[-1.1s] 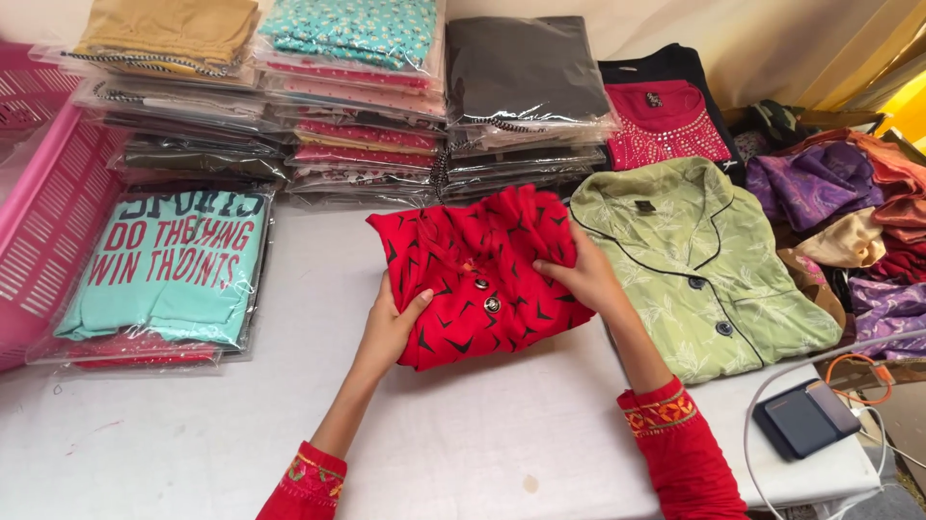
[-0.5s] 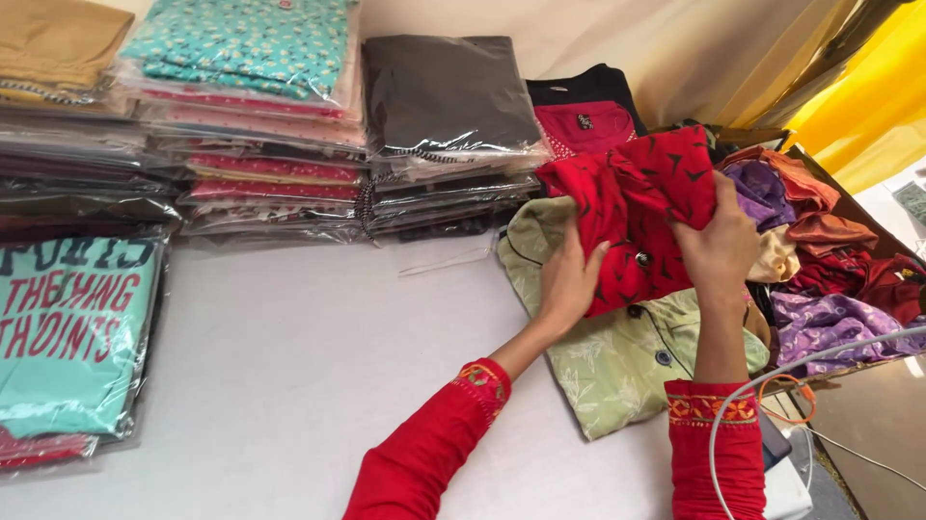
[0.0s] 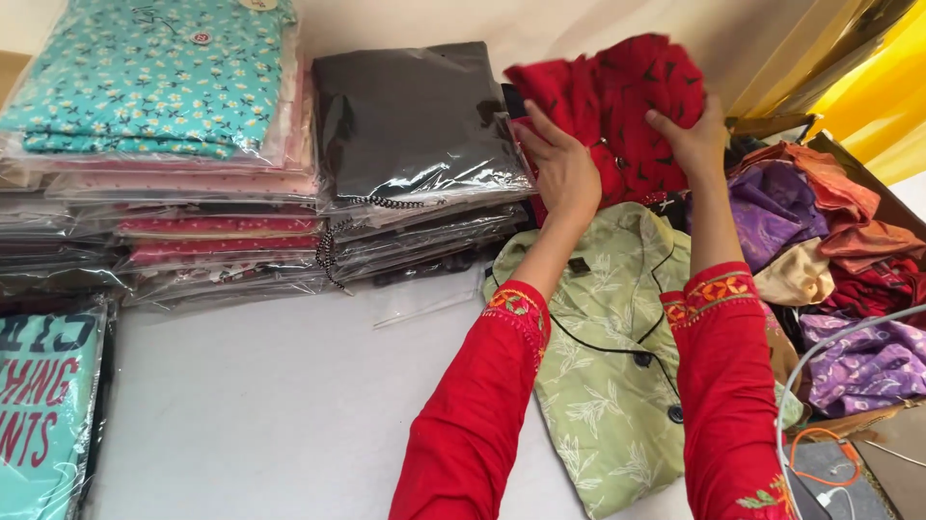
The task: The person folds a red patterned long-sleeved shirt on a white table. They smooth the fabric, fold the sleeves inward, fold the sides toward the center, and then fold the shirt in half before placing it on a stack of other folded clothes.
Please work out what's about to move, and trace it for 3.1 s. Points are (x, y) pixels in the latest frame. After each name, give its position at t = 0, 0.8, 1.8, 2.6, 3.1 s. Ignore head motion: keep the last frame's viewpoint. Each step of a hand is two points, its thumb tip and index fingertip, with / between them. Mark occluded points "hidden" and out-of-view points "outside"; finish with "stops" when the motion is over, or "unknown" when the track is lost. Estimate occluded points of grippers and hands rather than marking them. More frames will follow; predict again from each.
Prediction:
red patterned shirt: (611, 123) (619, 143) (596, 155) (535, 236) (535, 236)
left hand: (595, 134)/(538, 99) (601, 159)/(569, 129) (406, 453)/(403, 413) (438, 510)/(420, 433) unknown
right hand: (657, 110)/(698, 82) (599, 149)/(626, 109) (512, 158)/(501, 133) (289, 393)/(289, 341) outside/(293, 428)

